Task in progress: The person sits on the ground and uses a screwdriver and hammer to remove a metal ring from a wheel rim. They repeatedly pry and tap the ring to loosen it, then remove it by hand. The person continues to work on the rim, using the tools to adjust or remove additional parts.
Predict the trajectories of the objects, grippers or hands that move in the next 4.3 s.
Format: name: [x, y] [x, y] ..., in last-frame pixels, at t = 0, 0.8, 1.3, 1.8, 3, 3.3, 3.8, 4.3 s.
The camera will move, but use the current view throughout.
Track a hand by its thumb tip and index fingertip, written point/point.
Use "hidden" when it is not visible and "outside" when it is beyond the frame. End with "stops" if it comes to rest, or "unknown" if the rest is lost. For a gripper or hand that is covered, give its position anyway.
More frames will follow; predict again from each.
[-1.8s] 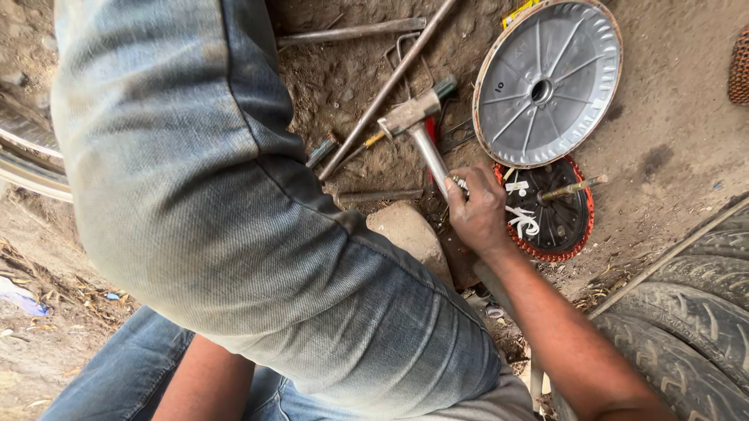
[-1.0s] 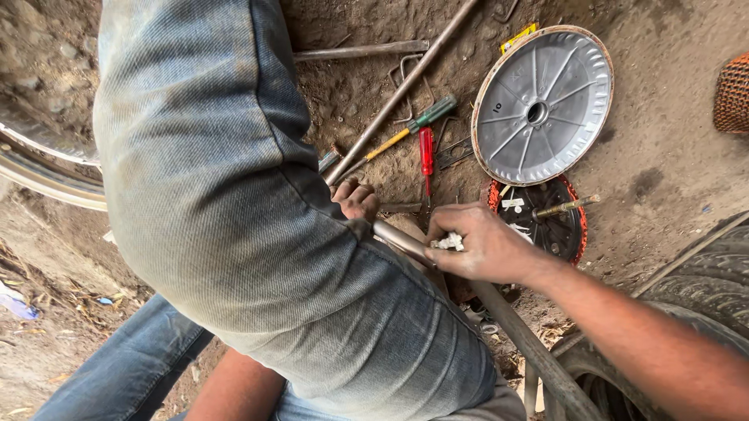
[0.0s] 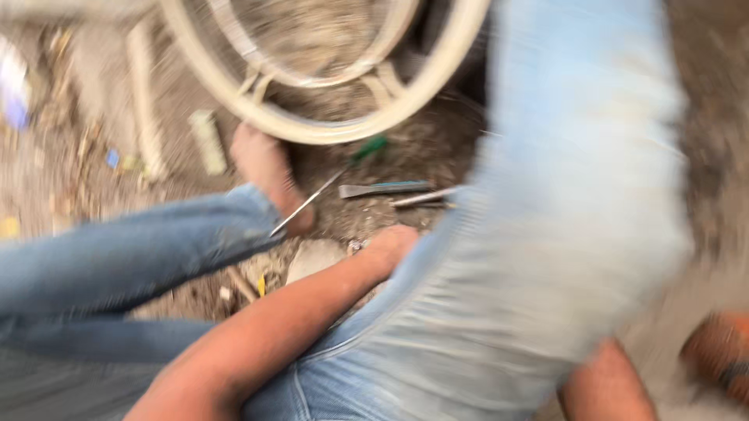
wheel rim with inner ring: [322, 29] [322, 29] [322, 29] [322, 29] [322, 29] [322, 29] [322, 29] [335, 44]
pointed steel punch: [504, 131] [481, 114] [470, 153] [473, 142] stops
bunch of small silvery screws: hidden hidden [485, 151] [457, 179] [493, 140] hidden hidden hidden
left hand: [423, 246]/[414, 250] [436, 242]/[433, 243] [434, 227]/[432, 223] [439, 157]/[433, 157] [407, 202]/[409, 197] [403, 195]/[405, 188] [400, 192]/[404, 187] [364, 90]/[343, 86]
right hand: [517, 172]/[517, 162] [480, 127]/[493, 109] [456, 149]/[457, 143] [435, 178]/[448, 171] [479, 145]/[491, 124] [474, 112]/[499, 61] [459, 136]/[455, 109] [434, 153]/[435, 140]

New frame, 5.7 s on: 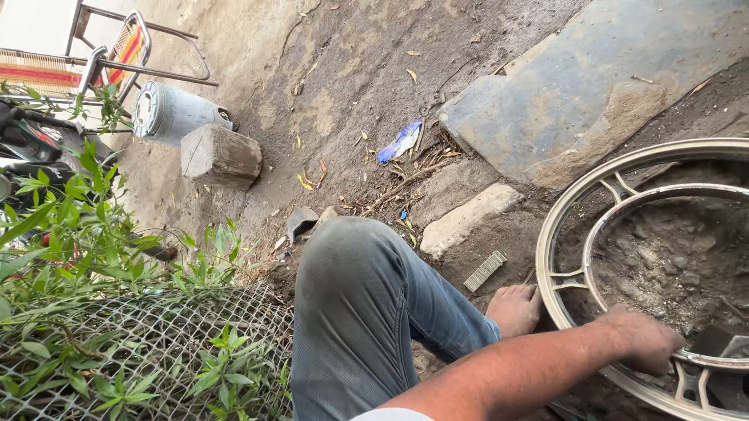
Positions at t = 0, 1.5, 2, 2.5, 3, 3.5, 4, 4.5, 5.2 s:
wheel rim with inner ring: [679, 281] [699, 263] [677, 311] [643, 384] outside outside outside outside outside
left hand: [664, 369]/[677, 358] [685, 272]/[682, 278] unknown
right hand: [585, 371]/[598, 367] outside outside outside outside outside outside outside outside

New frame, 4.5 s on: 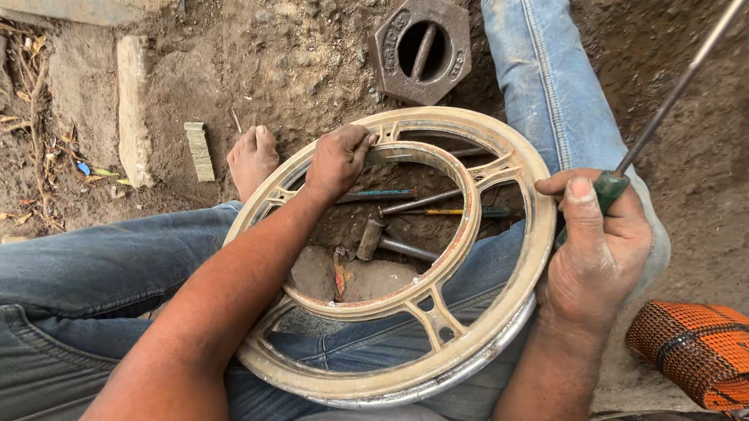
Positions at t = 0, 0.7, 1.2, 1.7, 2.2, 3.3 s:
wheel rim with inner ring: [386, 251] [389, 250] [392, 249] [385, 251] [386, 252] [371, 265]
long green-handled screwdriver: [655, 123] [654, 130] [649, 135] [649, 143] [660, 126] [568, 146]
left hand: [373, 139]/[367, 145] [381, 141]/[371, 148] [360, 119]/[357, 125] [342, 82]/[341, 80] [380, 101]/[378, 73] [417, 43]/[421, 41]
right hand: [578, 181]/[558, 189] [581, 183]/[557, 196] [582, 184]/[558, 196] [582, 184]/[560, 193] [584, 181]/[560, 192] [550, 220]/[544, 215]

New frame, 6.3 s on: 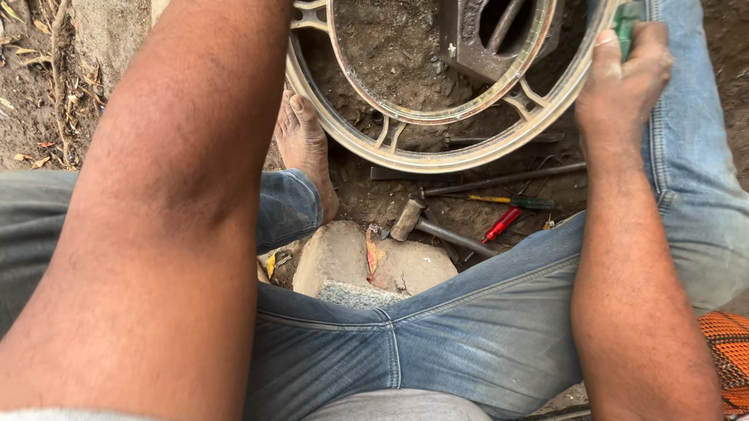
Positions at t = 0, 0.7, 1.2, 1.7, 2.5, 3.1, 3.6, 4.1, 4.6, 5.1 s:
wheel rim with inner ring: [442, 35] [442, 36] [442, 36] [433, 56] [438, 22] stops
long green-handled screwdriver: [626, 23] [562, 7] [482, 84] [462, 84] [399, 85] [405, 93] [409, 98] [445, 64] [448, 64] [432, 90]
flat chisel with blue paint: [410, 174] [410, 174] [410, 174] [410, 174] [410, 174] [410, 174] [410, 174] [410, 174] [376, 198] [534, 117]
right hand: [611, 45]/[617, 42] [581, 19]/[602, 10] [501, 51]/[512, 59] [480, 67]/[489, 66] [350, 109]/[395, 47] [342, 53]/[388, 69] [454, 85]/[457, 93] [417, 188]/[422, 177] [393, 206]/[403, 199] [516, 187]/[537, 144]

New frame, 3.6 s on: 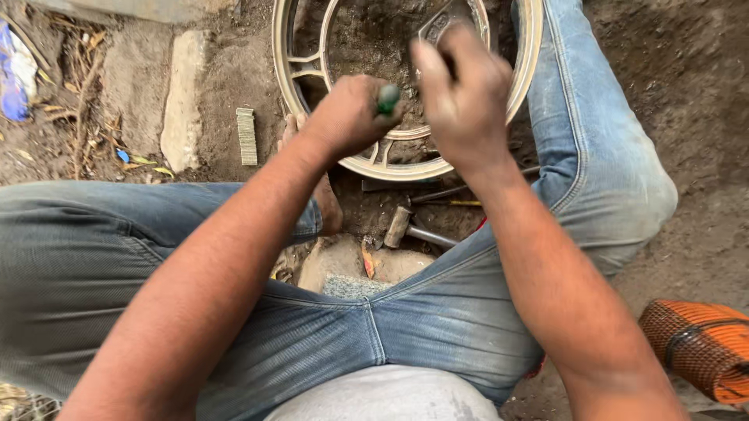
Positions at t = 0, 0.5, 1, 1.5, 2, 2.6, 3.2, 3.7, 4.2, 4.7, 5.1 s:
long green-handled screwdriver: [386, 101] [411, 70] [414, 70] [404, 90] [394, 100] [398, 86] [396, 82] [397, 76] [395, 91] stops
flat chisel with blue paint: [392, 186] [392, 186] [368, 200] [474, 70] [416, 77] [467, 52] [424, 56] [495, 26] [512, 34] [532, 33] [528, 37]
left hand: [398, 108]/[385, 117] [417, 87]/[404, 96] [414, 80]/[402, 91] [410, 96]/[392, 108] [404, 102]/[387, 109] [409, 91]/[394, 104] [408, 86]/[391, 102] [408, 85]/[388, 100] [408, 89]/[394, 105] [414, 88]/[391, 106] [411, 93]/[388, 113]
right hand: [417, 65]/[421, 77] [403, 198]/[406, 190] [382, 211]/[391, 206] [475, 139]/[485, 104] [441, 117]/[450, 74] [455, 89]/[465, 47] [440, 89]/[445, 50] [477, 75]/[490, 54] [486, 77]/[496, 60] [511, 61]/[506, 54] [507, 67]/[502, 60]

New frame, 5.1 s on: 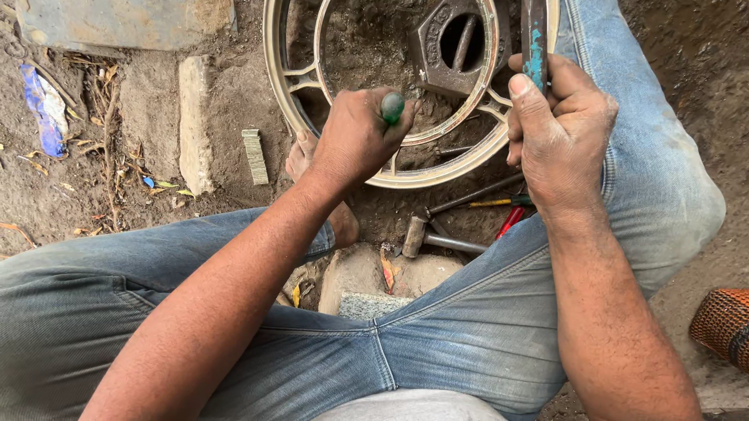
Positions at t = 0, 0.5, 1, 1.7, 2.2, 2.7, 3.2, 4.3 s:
long green-handled screwdriver: [391, 110] [408, 128] [404, 114] [399, 110] [404, 118] [409, 132] [407, 109] [405, 117]
flat chisel with blue paint: [534, 44] [532, 50] [501, 75] [519, 67] [521, 67] [434, 120] [539, 69] [532, 69]
left hand: [413, 106]/[392, 129] [419, 119]/[410, 129] [418, 120]/[400, 120] [420, 108]/[397, 128] [422, 115]/[405, 131] [425, 126]/[414, 129] [430, 101]/[404, 126] [430, 112]/[411, 130]
right hand: [512, 78]/[509, 66] [519, 78]/[530, 53] [480, 127]/[488, 92] [505, 103]/[513, 75] [507, 103]/[514, 73] [466, 156]/[470, 113] [523, 100]/[529, 71] [517, 102]/[528, 71]

